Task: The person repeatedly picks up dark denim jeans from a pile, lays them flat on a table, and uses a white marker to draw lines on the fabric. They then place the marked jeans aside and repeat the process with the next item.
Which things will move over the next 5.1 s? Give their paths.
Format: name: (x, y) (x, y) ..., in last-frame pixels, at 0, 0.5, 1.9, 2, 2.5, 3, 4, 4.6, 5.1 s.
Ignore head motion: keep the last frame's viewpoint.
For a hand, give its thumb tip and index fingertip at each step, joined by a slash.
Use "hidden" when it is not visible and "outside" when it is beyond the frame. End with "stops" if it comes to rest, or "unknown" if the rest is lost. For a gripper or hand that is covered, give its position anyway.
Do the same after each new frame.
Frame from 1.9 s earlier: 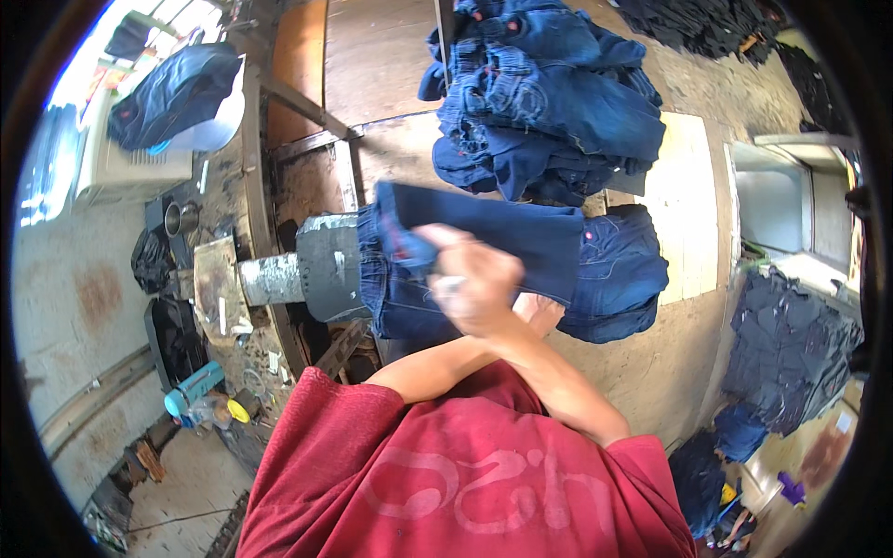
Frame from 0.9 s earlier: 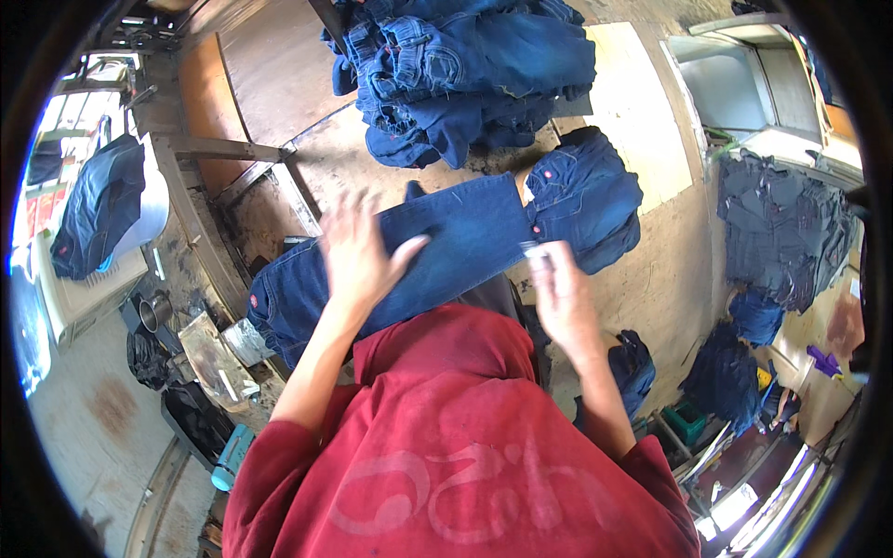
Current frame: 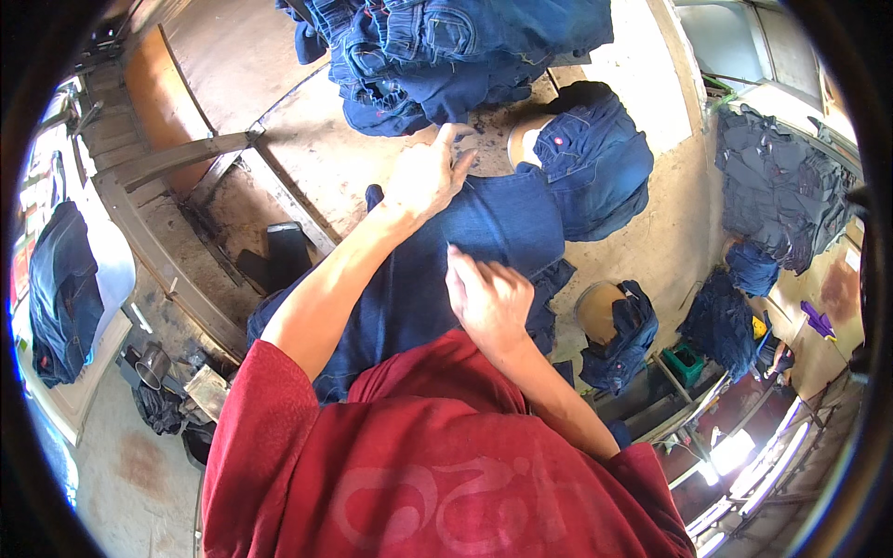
small white marker: (452, 248) (448, 230) (460, 238) (460, 239) (465, 243) (582, 228) (367, 286) (372, 292) (371, 281)
dark blue denim jeans: (426, 265) (424, 261) (433, 263) (433, 263) (432, 265) (422, 273) (396, 281) (399, 277) (402, 271)
left hand: (472, 155)/(464, 131) (471, 152)/(464, 126) (471, 152)/(464, 131) (471, 153)/(464, 132) (469, 152)/(462, 134) (346, 332)/(340, 314) (368, 260)/(348, 251) (367, 257)/(345, 255) (365, 254)/(342, 255)
right hand: (455, 270)/(453, 251) (452, 240)/(453, 242) (464, 255)/(462, 245) (465, 257)/(463, 249) (475, 259)/(476, 258) (561, 213)/(564, 230) (376, 301)/(372, 293) (377, 305)/(374, 300) (377, 302)/(377, 302)

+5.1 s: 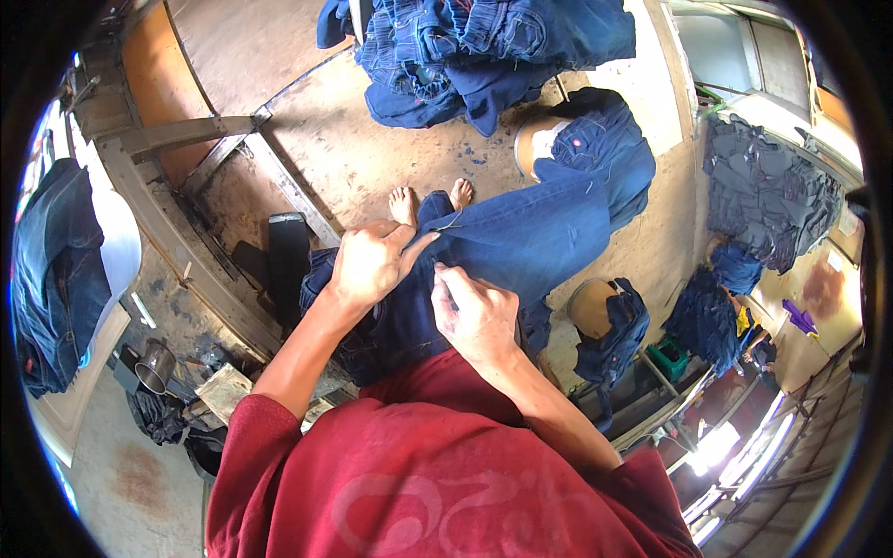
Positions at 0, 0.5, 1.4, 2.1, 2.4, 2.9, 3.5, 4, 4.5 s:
small white marker: (438, 265) (443, 274) (444, 287) (447, 287) (449, 285) (451, 285) (451, 278) (509, 287) (562, 297)
dark blue denim jeans: (467, 255) (467, 260) (466, 265) (467, 261) (468, 262) (467, 264) (470, 261) (460, 267) (471, 277)
left hand: (429, 237)/(402, 238) (427, 236)/(405, 237) (427, 236)/(407, 225) (426, 234)/(409, 222) (426, 233)/(404, 235) (425, 233)/(403, 234) (423, 234)/(399, 242) (352, 311)/(273, 306) (404, 349)/(408, 326)
right hand: (443, 286)/(445, 286) (444, 285)/(444, 280) (448, 302)/(447, 295) (450, 301)/(449, 290) (451, 300)/(450, 289) (453, 299)/(452, 288) (456, 299)/(455, 286) (509, 296)/(514, 277) (559, 300)/(555, 289)

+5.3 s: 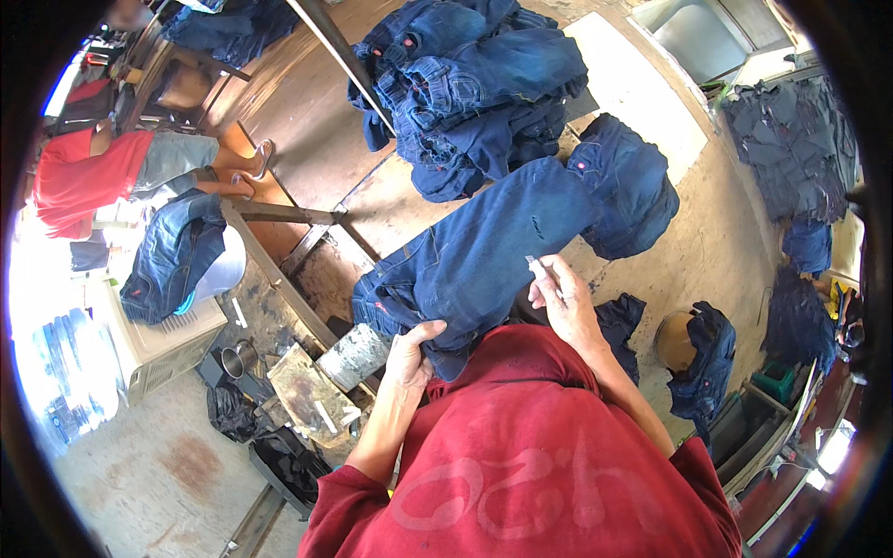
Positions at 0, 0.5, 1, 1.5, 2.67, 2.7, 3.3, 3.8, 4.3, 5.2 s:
small white marker: (539, 269) (529, 271) (471, 304) (468, 305) (441, 304) (443, 301) (535, 225) (546, 222) (549, 230) (557, 222)
dark blue denim jeans: (472, 258) (469, 261) (466, 257) (462, 260) (465, 252) (466, 251) (477, 245) (484, 240) (480, 249) (483, 250)
left hand: (440, 327)/(440, 307) (437, 332)/(434, 310) (436, 335)/(435, 321) (440, 335)/(440, 319) (442, 331)/(435, 311) (443, 332)/(436, 311) (503, 257)/(491, 251) (495, 262)/(489, 261) (537, 258)/(527, 248) (532, 242)/(534, 253)
right hand: (538, 274)/(532, 269) (526, 276)/(521, 270) (477, 304)/(486, 306) (468, 305)/(480, 308) (448, 298)/(465, 298) (445, 304)/(462, 303) (533, 230)/(534, 218) (529, 228)/(533, 225) (534, 237)/(535, 238) (544, 228)/(556, 231)

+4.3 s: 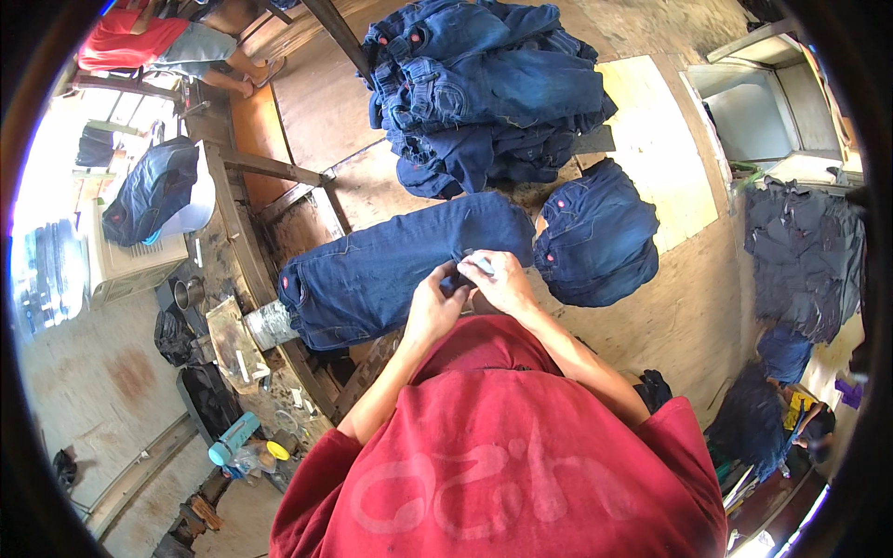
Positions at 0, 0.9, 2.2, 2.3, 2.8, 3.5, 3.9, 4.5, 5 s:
small white marker: (480, 264) (491, 258) (595, 211) (613, 194) (563, 224) (443, 294) (396, 274) (392, 283) (395, 282)
dark blue denim jeans: (405, 262) (407, 265) (441, 259) (456, 252) (482, 213) (396, 272) (395, 265) (393, 255) (396, 257)
left hand: (460, 287)/(455, 273) (459, 270)/(458, 281) (355, 318)/(332, 318) (412, 342)/(400, 335) (429, 203)/(444, 189) (267, 301)/(257, 291) (430, 215)/(392, 229) (419, 187)/(413, 179) (418, 188)/(413, 179)
right hand: (460, 267)/(465, 267) (474, 261)/(488, 266) (569, 203)/(580, 207) (590, 182)/(602, 189) (485, 286)/(506, 269) (442, 301)/(449, 293) (398, 283)/(398, 272) (396, 294)/(391, 284) (396, 292)/(395, 289)

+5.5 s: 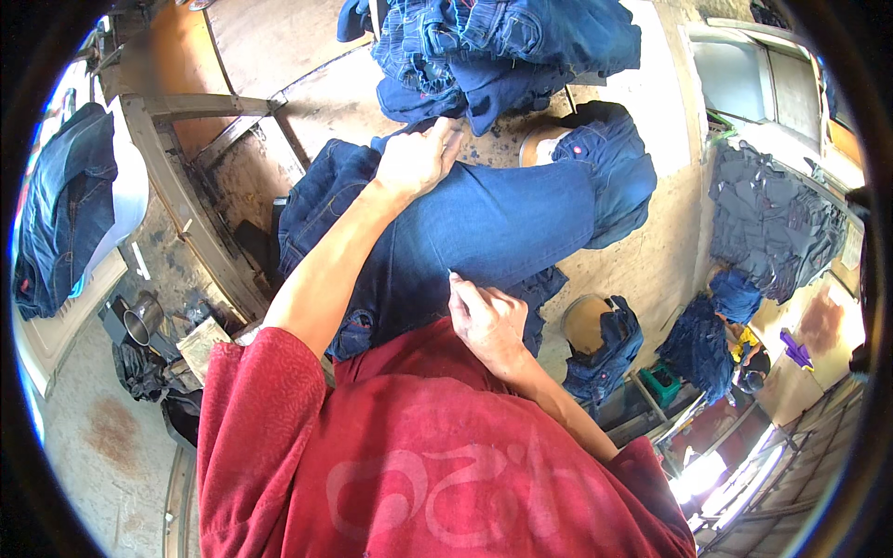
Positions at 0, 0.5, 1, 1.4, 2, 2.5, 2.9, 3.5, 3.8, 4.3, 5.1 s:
small white marker: (452, 275) (451, 259) (454, 263) (450, 277) (461, 255) (500, 249) (496, 261) (505, 268) (496, 314) (547, 237) (681, 219)
dark blue denim jeans: (440, 234) (439, 232) (439, 236) (438, 237) (438, 239) (447, 252) (443, 248) (441, 251) (444, 258) (449, 244) (559, 193)
left hand: (459, 139)/(452, 127) (460, 139)/(450, 130) (458, 139)/(452, 128) (458, 140)/(447, 131) (415, 281)/(404, 269) (435, 290)/(423, 274) (462, 273)/(452, 280) (442, 305)/(445, 287) (455, 336)/(444, 262) (433, 325)/(433, 260) (517, 197)/(502, 171)
right hand: (456, 282)/(453, 278) (454, 271)/(456, 275) (456, 276)/(456, 274) (455, 290)/(452, 284) (457, 256)/(472, 239) (495, 253)/(501, 245) (483, 264)/(489, 254) (488, 272)/(494, 261) (494, 313)/(504, 305) (544, 241)/(553, 232) (677, 194)/(673, 197)

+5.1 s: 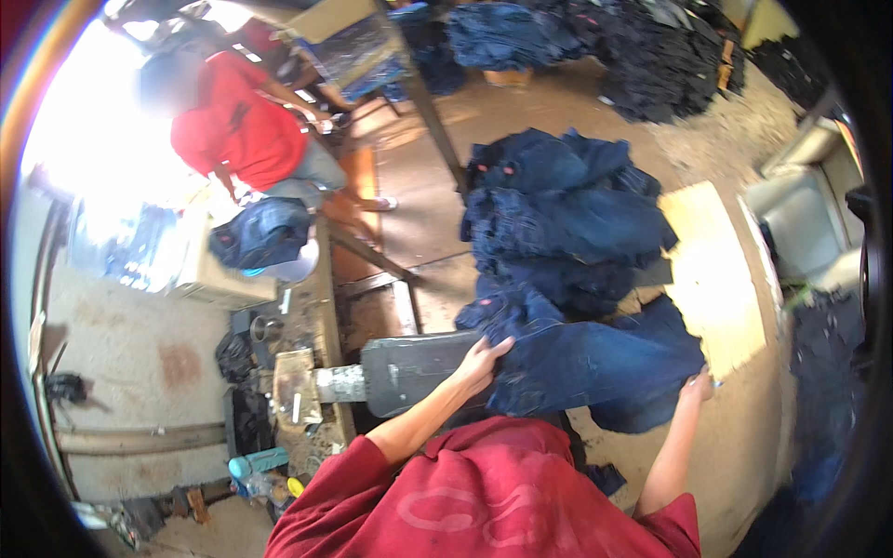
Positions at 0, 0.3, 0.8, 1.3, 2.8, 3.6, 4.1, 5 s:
small white marker: (716, 384) (830, 396) (692, 341) (614, 414) (470, 435) (662, 370) (646, 333) (657, 348)
dark blue denim jeans: (579, 363) (723, 320) (560, 222) stops
dark blue denim jeans: (649, 407) (649, 407) (649, 407) (654, 354) (491, 364) (542, 348) (466, 335) (467, 376)
left hand: (510, 337)/(510, 325) (684, 254)/(681, 237) (427, 201)/(422, 191) (557, 433)/(567, 431) (415, 335)/(429, 334) (491, 372)/(490, 349) (581, 394)/(586, 364) (419, 384)/(406, 341)
right hand: (709, 360)/(707, 364) (840, 366)/(836, 378) (675, 337)/(676, 346) (612, 404)/(613, 412) (446, 438)/(465, 433) (655, 337)/(654, 347) (607, 302)/(616, 314) (647, 347)/(658, 349)

